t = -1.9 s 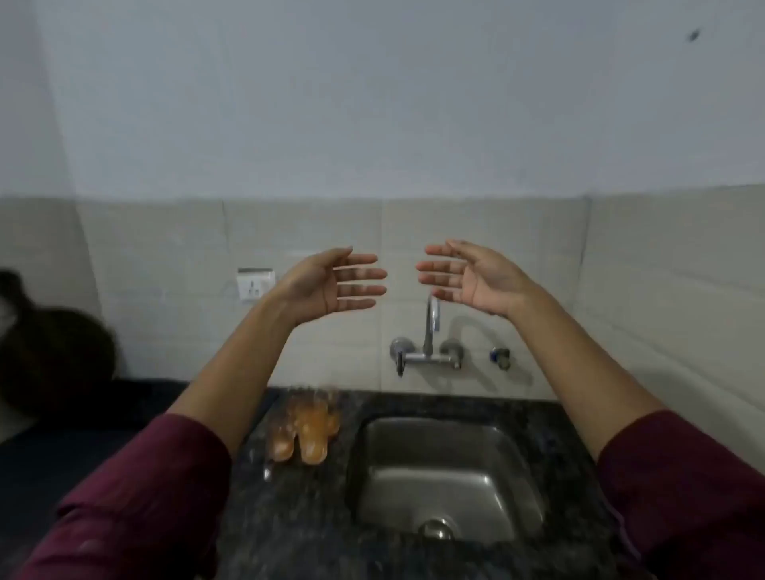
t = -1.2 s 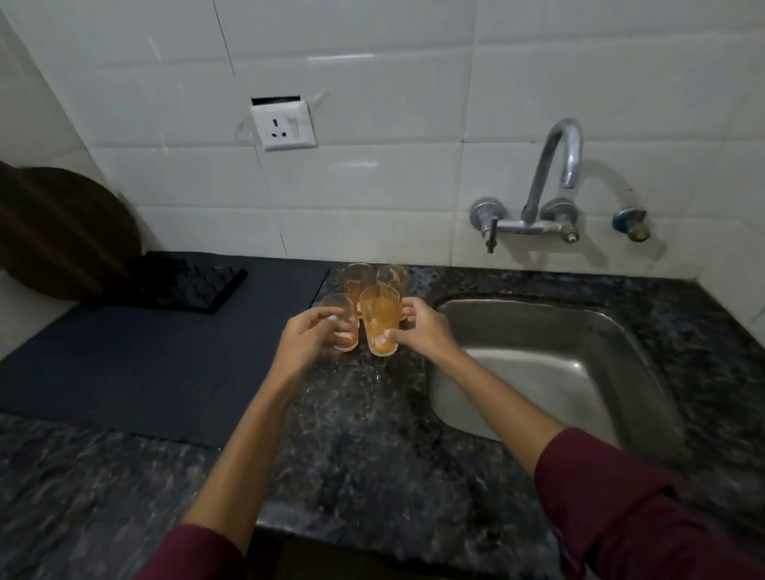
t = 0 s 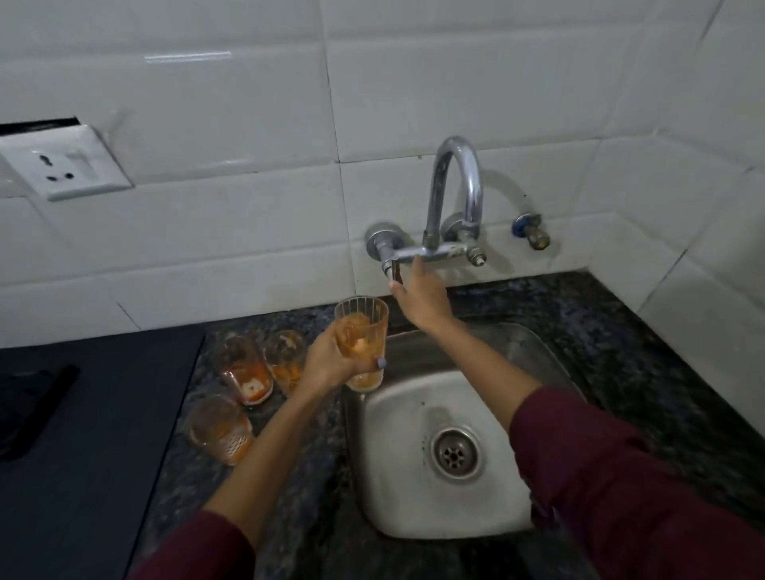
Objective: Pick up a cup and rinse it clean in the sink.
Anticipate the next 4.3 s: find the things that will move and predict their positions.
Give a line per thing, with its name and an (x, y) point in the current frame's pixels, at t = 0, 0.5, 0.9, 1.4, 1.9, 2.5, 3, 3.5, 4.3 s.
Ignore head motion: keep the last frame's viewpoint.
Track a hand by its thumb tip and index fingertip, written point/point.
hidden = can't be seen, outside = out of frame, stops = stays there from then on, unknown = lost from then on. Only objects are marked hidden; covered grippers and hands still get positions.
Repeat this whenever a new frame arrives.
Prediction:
ribbed clear drinking glass: (362, 342) (352, 350) (382, 353) (446, 331) (434, 324) (434, 332) (433, 330) (432, 327) (439, 347)
left hand: (389, 365)/(362, 327) (374, 371)/(352, 334) (401, 373)/(383, 335) (451, 349)/(426, 314) (403, 312)/(413, 316) (404, 314)/(422, 321) (408, 311)/(426, 321) (407, 308)/(426, 317) (414, 322)/(422, 331)
right hand: (388, 278)/(412, 254) (396, 287)/(398, 244) (427, 305)/(423, 303) (451, 311)/(451, 324) (435, 314)/(429, 322) (442, 355)/(430, 347) (443, 350)/(425, 340) (435, 348)/(422, 341) (444, 380)/(419, 356)

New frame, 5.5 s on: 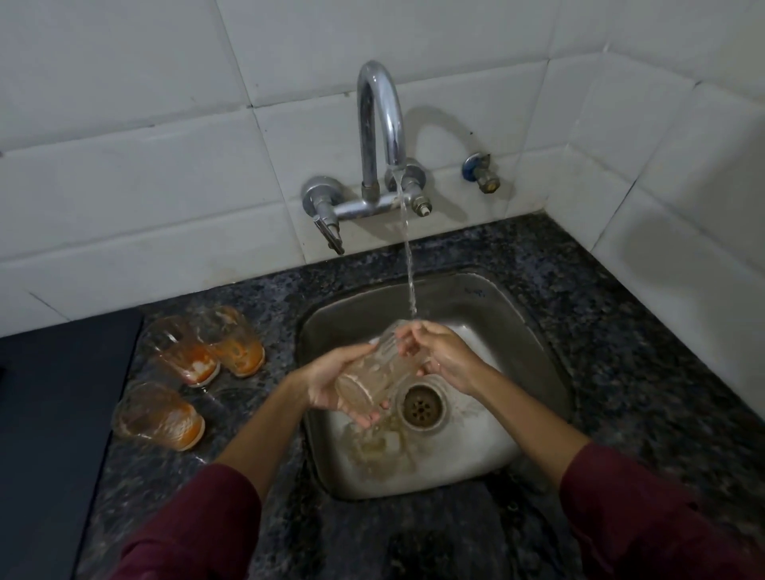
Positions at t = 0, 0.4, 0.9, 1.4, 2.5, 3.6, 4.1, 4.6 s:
ribbed clear drinking glass: (380, 371) (387, 323) (387, 328) (403, 316) (394, 306) (391, 316) (401, 365) (402, 380)
left hand: (387, 343)/(401, 386) (402, 326)/(407, 312) (402, 341)/(415, 315) (428, 338)/(394, 281) (416, 334)/(389, 287) (414, 324)/(402, 286) (428, 362)/(397, 304) (428, 358)/(415, 348)
right hand: (411, 325)/(396, 337) (413, 278)/(407, 301) (415, 280)/(407, 300) (418, 281)/(408, 297) (415, 275)/(407, 286) (414, 267)/(409, 285) (404, 315)/(401, 320) (423, 333)/(410, 325)

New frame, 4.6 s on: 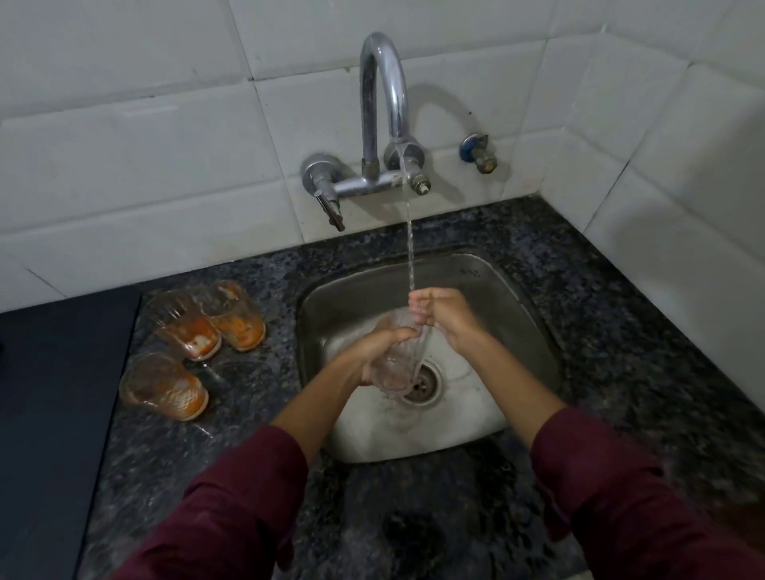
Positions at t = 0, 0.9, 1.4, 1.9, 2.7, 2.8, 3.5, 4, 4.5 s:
ribbed clear drinking glass: (400, 353) (403, 279) (401, 289) (398, 278) (411, 293) (409, 303) (401, 317) (418, 274) (450, 312)
left hand: (427, 331)/(413, 323) (372, 222)/(382, 241) (376, 233)/(378, 252) (385, 212)/(388, 246) (429, 268)/(426, 276) (427, 288)/(423, 285) (410, 328)/(404, 307) (403, 329)/(394, 294) (335, 194)/(325, 201)
right hand: (421, 308)/(408, 300) (391, 303)/(400, 235) (385, 317)/(395, 235) (383, 313)/(403, 223) (414, 281)/(404, 276) (404, 307)/(408, 283) (390, 344)/(400, 298) (409, 310)/(424, 253) (438, 333)/(440, 281)

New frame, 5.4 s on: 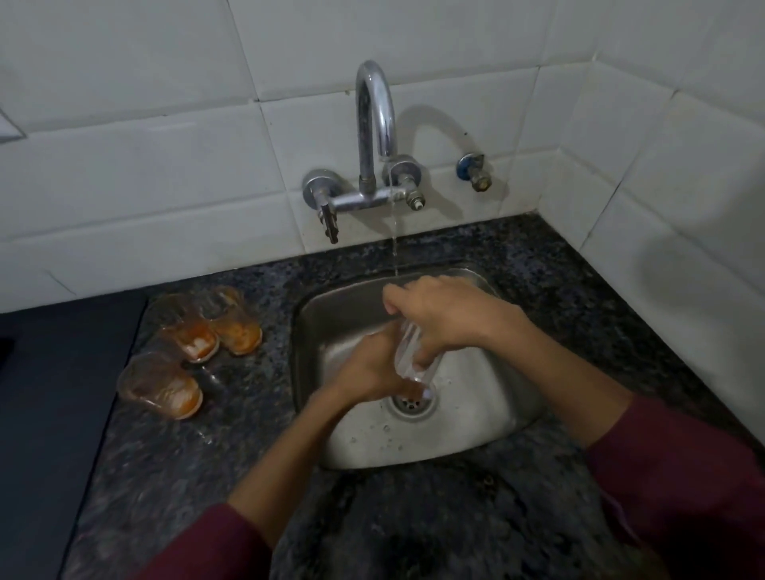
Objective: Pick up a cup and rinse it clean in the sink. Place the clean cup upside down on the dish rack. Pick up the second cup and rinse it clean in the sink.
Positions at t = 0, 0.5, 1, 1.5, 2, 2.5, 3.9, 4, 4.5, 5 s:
ribbed clear drinking glass: (415, 349) (364, 329) outside outside outside outside hidden hidden hidden hidden
patterned clear drinking glass: (161, 386) (161, 386) (161, 386) (161, 386) (161, 386) (161, 386) (307, 309) (309, 309) (374, 310) (368, 293)
left hand: (429, 392)/(412, 319) (379, 373)/(356, 332) outside outside outside (122, 426)/(95, 376) (323, 324)/(300, 296) (326, 323)/(302, 295) (393, 331)/(389, 290) (361, 268)/(381, 285)
right hand: (414, 366)/(391, 307) (337, 349)/(359, 316) outside outside outside (148, 346)/(141, 316) (331, 221)/(328, 192) (328, 222)/(327, 188) (376, 309)/(379, 312) (381, 300)/(374, 295)

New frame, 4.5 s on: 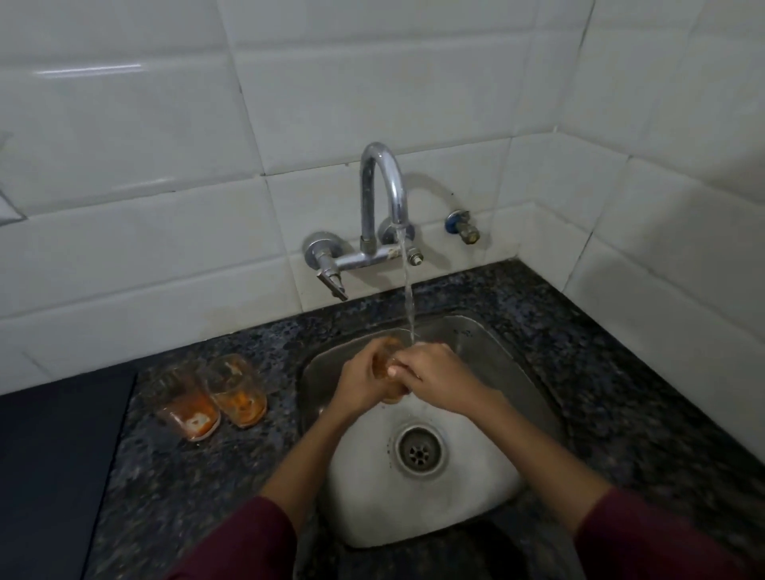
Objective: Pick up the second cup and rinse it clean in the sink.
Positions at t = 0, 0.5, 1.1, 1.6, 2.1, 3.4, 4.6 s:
patterned clear drinking glass: (388, 368) (379, 351) (380, 347) (388, 353) (388, 364) (386, 372) (397, 376)
left hand: (412, 389)/(400, 346) (370, 326)/(391, 341) (372, 323)/(384, 332) (381, 330)/(389, 338) (380, 343)/(381, 345) (375, 345)/(386, 353) (420, 376)/(419, 366)
right hand: (392, 367)/(393, 370) (395, 357)/(388, 353) (382, 357)/(367, 352) (410, 367)/(397, 364) (404, 376)/(389, 367) (394, 387)/(382, 375) (410, 340)/(401, 355)

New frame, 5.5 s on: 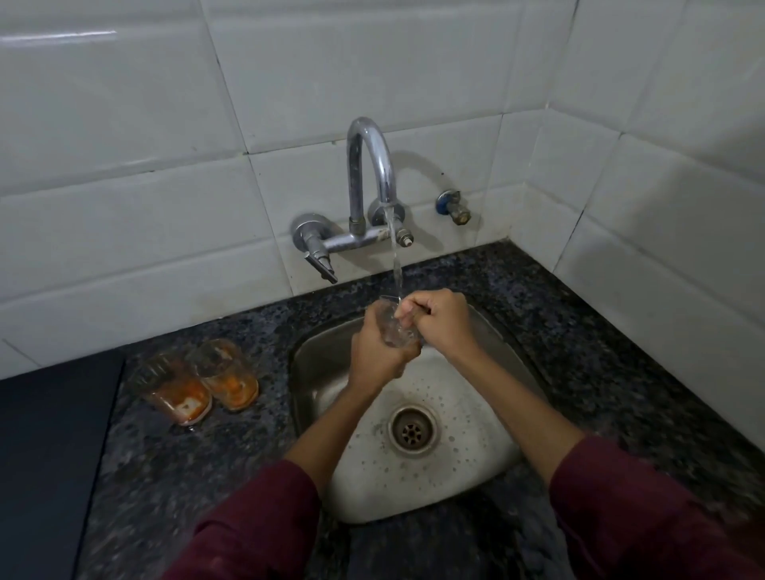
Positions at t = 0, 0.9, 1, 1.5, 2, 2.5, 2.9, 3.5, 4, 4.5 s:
patterned clear drinking glass: (396, 329) (398, 337) (393, 339) (395, 340) (397, 384) (402, 340) (400, 345) (400, 334) (406, 311) (429, 336)
left hand: (419, 342)/(398, 309) (427, 334)/(398, 298) (412, 326)/(419, 313) (419, 332)/(396, 307) (388, 344)/(413, 373) (391, 311)/(398, 320) (401, 316)/(404, 326) (409, 334)/(409, 324) (377, 336)/(366, 306) (329, 262)/(309, 264)
right hand: (406, 303)/(395, 313) (413, 299)/(400, 308) (411, 298)/(402, 308) (410, 300)/(398, 310) (409, 352)/(399, 345) (393, 383)/(400, 298) (397, 381)/(399, 297) (386, 357)/(388, 313) (403, 346)/(410, 287) (437, 359)/(436, 318)

